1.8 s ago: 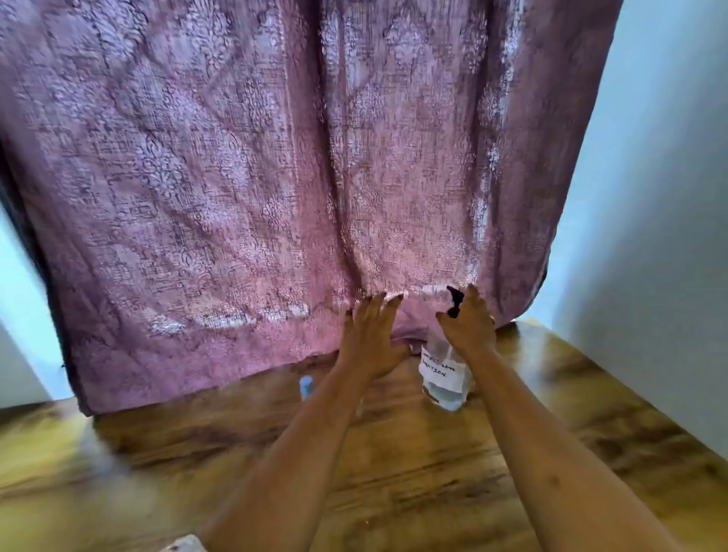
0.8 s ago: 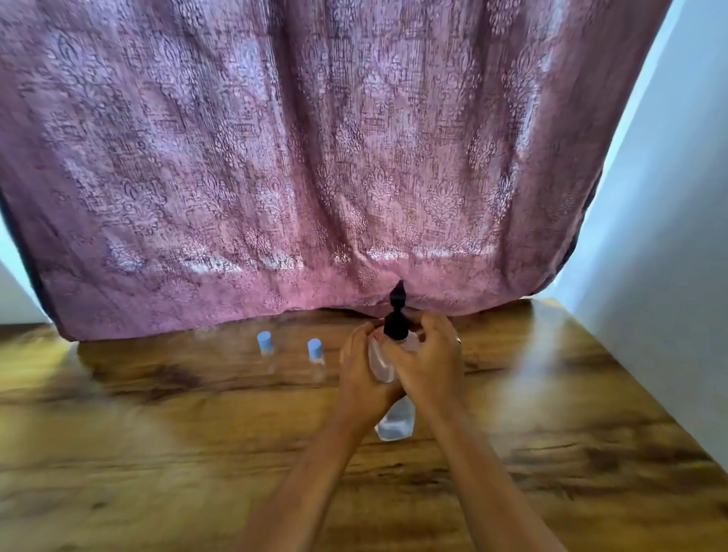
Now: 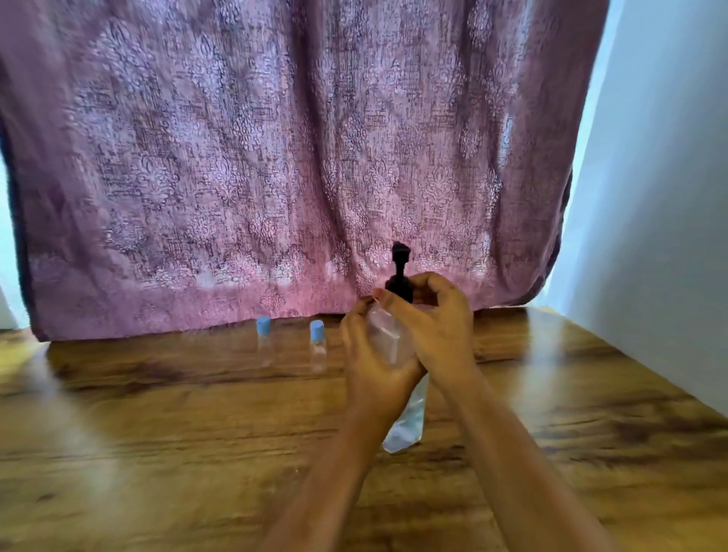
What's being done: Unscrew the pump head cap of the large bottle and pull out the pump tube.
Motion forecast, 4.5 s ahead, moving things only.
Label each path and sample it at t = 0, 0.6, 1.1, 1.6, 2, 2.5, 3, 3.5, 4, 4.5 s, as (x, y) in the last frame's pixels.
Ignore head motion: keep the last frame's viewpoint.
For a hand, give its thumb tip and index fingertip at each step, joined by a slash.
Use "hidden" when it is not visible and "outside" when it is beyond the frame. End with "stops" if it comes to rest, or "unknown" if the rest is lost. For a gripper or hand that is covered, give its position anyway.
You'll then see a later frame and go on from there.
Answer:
large clear labeled bottle: (399, 379) (387, 410) (389, 393) (383, 395) (380, 390) (380, 394) (385, 393) (385, 391) stops
black pump head with tube: (399, 283) (390, 284) (391, 285) (387, 285) (379, 281) (379, 283) (390, 282) stops
left hand: (437, 348)/(383, 293) (425, 383)/(348, 312) (416, 372)/(352, 305) (421, 383)/(358, 305) (402, 374)/(362, 314) (411, 375)/(359, 309) (415, 372)/(364, 308) stops
right hand: (376, 289)/(394, 288) (364, 294)/(383, 289) (385, 298)/(376, 289) (378, 292)/(375, 281) (379, 289)/(375, 267) (373, 290)/(385, 266) (368, 286)/(384, 264) (371, 284)/(396, 268) (373, 283)/(393, 269) (380, 280)/(386, 262)

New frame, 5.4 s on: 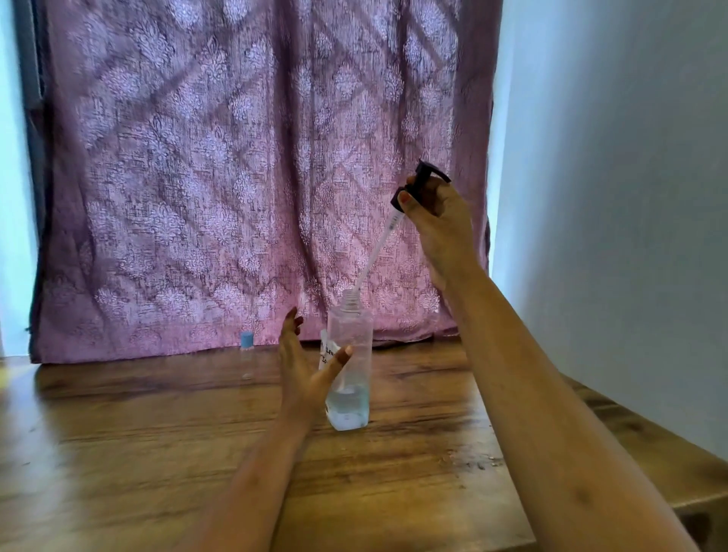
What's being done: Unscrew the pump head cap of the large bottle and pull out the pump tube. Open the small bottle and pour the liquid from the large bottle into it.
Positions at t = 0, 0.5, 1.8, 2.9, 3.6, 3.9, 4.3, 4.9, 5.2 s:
large clear labeled bottle: (349, 364) (349, 364) (349, 364) (349, 364) (370, 354) (378, 353) stops
black pump head with tube: (411, 193) (419, 159) (424, 358) (404, 393) (430, 410) stops
left hand: (353, 346)/(296, 304) (340, 378)/(302, 334) (355, 377)/(323, 345) (284, 380)/(276, 365) (306, 395)/(317, 363) (310, 394)/(314, 363) (260, 377)/(269, 355) (255, 378)/(265, 361) (277, 387)/(263, 357)
right hand: (400, 197)/(405, 181) (406, 161)/(419, 147) (420, 378)/(417, 361) (382, 402)/(394, 363) (354, 383)/(382, 356) (356, 392)/(410, 348) (313, 361)/(312, 342) (281, 353)/(290, 352) (278, 379)/(280, 364)

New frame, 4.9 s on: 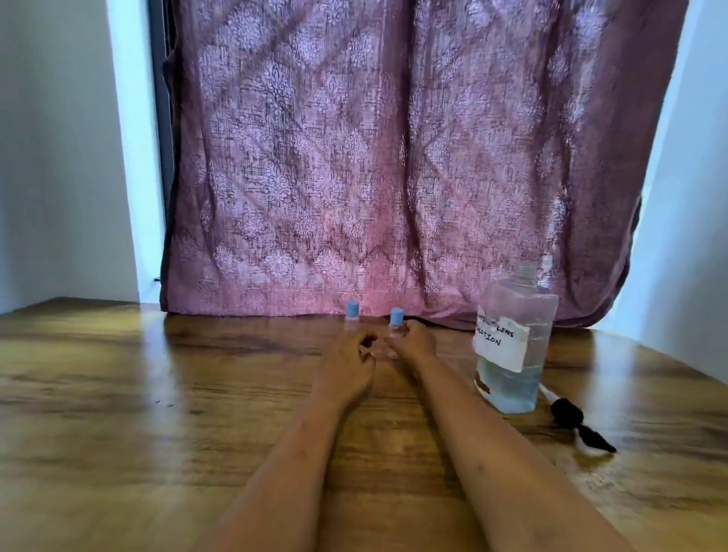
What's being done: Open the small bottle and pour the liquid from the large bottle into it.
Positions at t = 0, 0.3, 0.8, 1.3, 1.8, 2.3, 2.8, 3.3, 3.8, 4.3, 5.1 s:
small clear bottle: (396, 340) (399, 353) (409, 384) (410, 379) (412, 382) (411, 382) (409, 380) stops
small blue cap: (397, 316) (400, 324) (410, 353) (414, 346) (414, 352) (414, 353) (413, 350) (414, 346) (432, 347) (447, 409) (445, 413)
left hand: (370, 352)/(379, 334) (392, 365)/(375, 330) (413, 392)/(414, 355) (425, 385)/(406, 374) (431, 384)/(420, 376) (429, 383)/(420, 375) (418, 384)/(414, 370) (420, 385)/(417, 371) (421, 383)/(415, 369) (417, 383)/(406, 344) (425, 369)/(408, 344)
right hand: (389, 327)/(397, 327) (392, 355)/(392, 340) (417, 384)/(405, 356) (409, 353)/(406, 335) (413, 349)/(403, 340) (409, 339)/(404, 340) (418, 355)/(391, 333) (412, 350)/(399, 335) (428, 346)/(427, 338) (437, 420)/(448, 395) (487, 327)/(556, 291)

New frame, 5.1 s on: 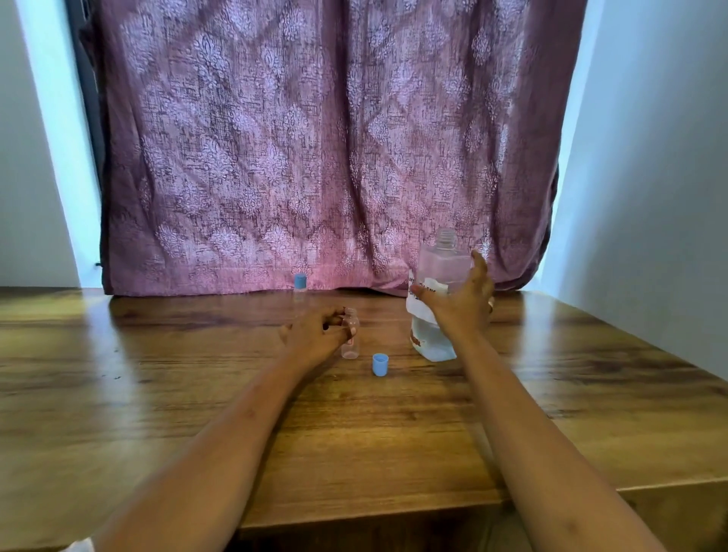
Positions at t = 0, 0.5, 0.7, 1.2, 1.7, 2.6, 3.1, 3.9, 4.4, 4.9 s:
large clear labeled bottle: (439, 298) (425, 293) (423, 292) (419, 310) (418, 314) (419, 314) (420, 313) (420, 309) stops
right hand: (413, 287)/(472, 252) (406, 295)/(445, 252) (405, 302)/(428, 251) (402, 323)/(400, 269) (407, 325)/(395, 275) (409, 323)/(389, 276) (411, 325)/(388, 283) (415, 321)/(386, 278) stops

